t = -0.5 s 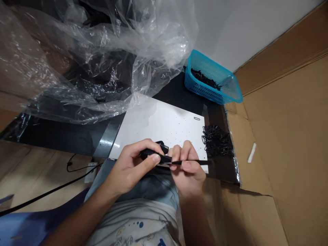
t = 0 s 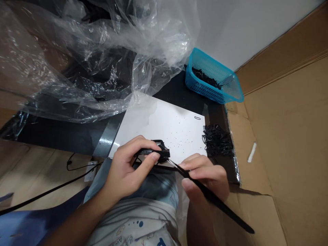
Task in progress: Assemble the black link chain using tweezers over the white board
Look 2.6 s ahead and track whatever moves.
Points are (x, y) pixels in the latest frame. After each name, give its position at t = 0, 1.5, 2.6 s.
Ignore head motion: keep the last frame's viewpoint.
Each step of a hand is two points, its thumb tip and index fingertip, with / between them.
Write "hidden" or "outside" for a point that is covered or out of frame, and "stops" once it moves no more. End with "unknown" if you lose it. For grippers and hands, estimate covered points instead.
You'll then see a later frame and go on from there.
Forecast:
long black tweezers: (210, 195) (189, 168) (206, 191)
left hand: (155, 152)/(160, 152) (161, 157)/(162, 161) (157, 155)/(161, 156)
right hand: (184, 178)/(192, 177) (177, 168)/(180, 168) (179, 174)/(184, 175)

